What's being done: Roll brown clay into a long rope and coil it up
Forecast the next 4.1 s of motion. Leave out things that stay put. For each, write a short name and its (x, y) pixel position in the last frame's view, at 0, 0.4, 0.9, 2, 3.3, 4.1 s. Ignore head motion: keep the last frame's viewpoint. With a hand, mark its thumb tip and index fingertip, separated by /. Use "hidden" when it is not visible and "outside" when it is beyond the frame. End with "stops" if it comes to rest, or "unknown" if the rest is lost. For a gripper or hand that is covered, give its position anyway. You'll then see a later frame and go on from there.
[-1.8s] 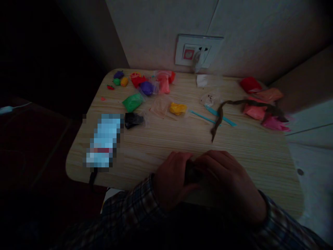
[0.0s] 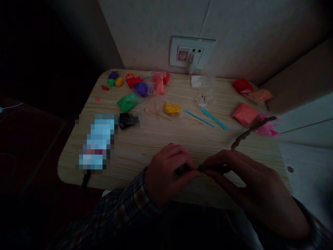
long brown clay rope: (234, 146) (234, 148) (231, 149) hidden (235, 157) (236, 154)
left hand: (203, 172)/(195, 174) (203, 174)/(202, 172) (214, 183)/(201, 179) (186, 167)/(184, 157) (177, 164)/(180, 163) (178, 162)/(180, 161)
right hand: (208, 172)/(205, 171) (209, 175)/(206, 173) (212, 182)/(204, 178) (217, 178)/(213, 181) (187, 162)/(181, 163) (202, 164)/(197, 162)

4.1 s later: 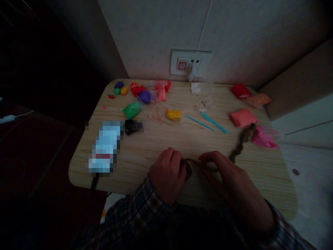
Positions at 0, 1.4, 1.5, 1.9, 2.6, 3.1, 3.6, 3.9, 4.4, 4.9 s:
brown clay coil: (186, 169) (187, 170) (188, 169) (190, 164) (193, 166) (207, 182) (211, 198) (214, 220) (232, 243) (227, 248)
long brown clay rope: (233, 157) (229, 155) (231, 152) (224, 165) (223, 174) (268, 225) hidden hidden hidden hidden
left hand: (181, 165)/(183, 164) (185, 179)/(191, 161) (188, 178)/(191, 159) (200, 180)/(191, 155) (199, 178)/(198, 145) (207, 186)/(206, 153) (230, 244)/(217, 171) outside/(206, 172) unknown
right hand: (203, 167)/(199, 165) (199, 170)/(196, 166) (202, 169)/(199, 163) (209, 165)/(206, 162) (246, 194)/(228, 176) (257, 233)/(243, 218) unknown

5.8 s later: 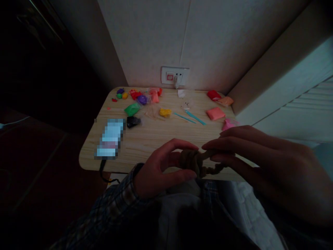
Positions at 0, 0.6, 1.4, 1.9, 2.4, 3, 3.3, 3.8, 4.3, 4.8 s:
brown clay coil: (190, 161) (193, 165) (190, 156) (185, 156) (184, 154) (187, 151) (188, 149) (192, 152) (194, 153) (197, 159)
long brown clay rope: (217, 160) (218, 163) (224, 159) (220, 157) (219, 157) (219, 154) (219, 149) (222, 146) (218, 148) (212, 148)
left hand: (199, 179)/(199, 151) (197, 181)/(208, 154) (196, 172)/(196, 143) (192, 167)/(196, 142) (188, 167)/(200, 137) (189, 169)/(195, 140) (188, 165)/(197, 141) (196, 170)/(198, 139) (194, 168)/(197, 142) (197, 169)/(201, 146)
right hand: (219, 157)/(208, 159) (208, 155)/(204, 154) (211, 152)/(209, 151) (207, 154)/(204, 153) (206, 153)/(206, 158) (205, 153)/(210, 157) (204, 150)/(208, 147) (217, 149)/(215, 145) (212, 150)/(207, 152) (208, 151)/(206, 145)

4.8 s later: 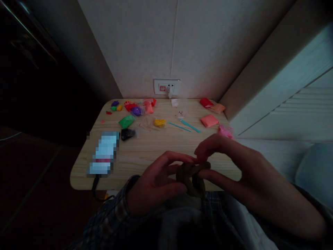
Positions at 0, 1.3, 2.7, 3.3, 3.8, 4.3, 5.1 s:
brown clay coil: (190, 178) (183, 170) (189, 174) (183, 164) (186, 171) stops
long brown clay rope: (203, 166) (215, 160) (213, 161) (212, 158) (220, 160) (219, 164) (216, 162)
left hand: (189, 191)/(192, 164) (183, 182)/(181, 148) (188, 182)/(192, 160) (189, 179)/(186, 153) (194, 194)/(191, 158) (199, 193)/(190, 156) (192, 182)/(193, 155)
right hand: (200, 169)/(198, 162) (208, 165)/(203, 162) (206, 171)/(193, 159) (208, 165)/(204, 161) (206, 164)/(199, 164) (201, 164)/(196, 162) (200, 168)/(199, 168)

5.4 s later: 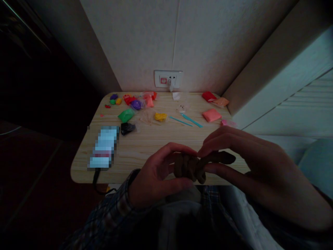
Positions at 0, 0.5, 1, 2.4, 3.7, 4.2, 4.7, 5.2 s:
brown clay coil: (188, 167) (187, 165) (189, 163) (186, 160) (174, 154) (177, 155) (178, 151) (180, 153)
long brown clay rope: (218, 158) (215, 160) (217, 161) (214, 160) (207, 149) (210, 149) (209, 149) (213, 146)
left hand: (197, 187)/(196, 155) (198, 184)/(195, 153) (199, 181)/(197, 152) (191, 175)/(193, 144) (187, 173)/(180, 140) (189, 176)/(186, 143) (182, 162)/(182, 140) (188, 170)/(185, 139)
right hand: (202, 166)/(201, 164) (203, 171)/(201, 166) (204, 168)/(203, 165) (200, 170)/(213, 167) (200, 157)/(197, 152) (201, 158)/(197, 154) (210, 157)/(203, 151) (209, 157)/(205, 147)

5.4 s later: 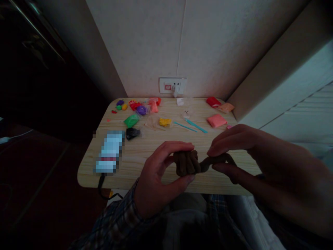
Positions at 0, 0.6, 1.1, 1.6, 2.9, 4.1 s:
brown clay coil: (187, 162) (190, 165) (189, 161) (187, 158) (189, 159) (194, 173)
long brown clay rope: (221, 158) (223, 158) (223, 155) (218, 153) (231, 157) (229, 162)
left hand: (194, 178)/(195, 150) (196, 182)/(199, 154) (199, 181)/(195, 147) (203, 180)/(189, 141) (202, 177)/(189, 145) (206, 197)/(206, 161)
right hand: (215, 169)/(211, 160) (209, 165)/(208, 160) (211, 157)/(213, 157) (211, 158)/(202, 151) (217, 160)/(210, 144) (225, 174)/(217, 169)

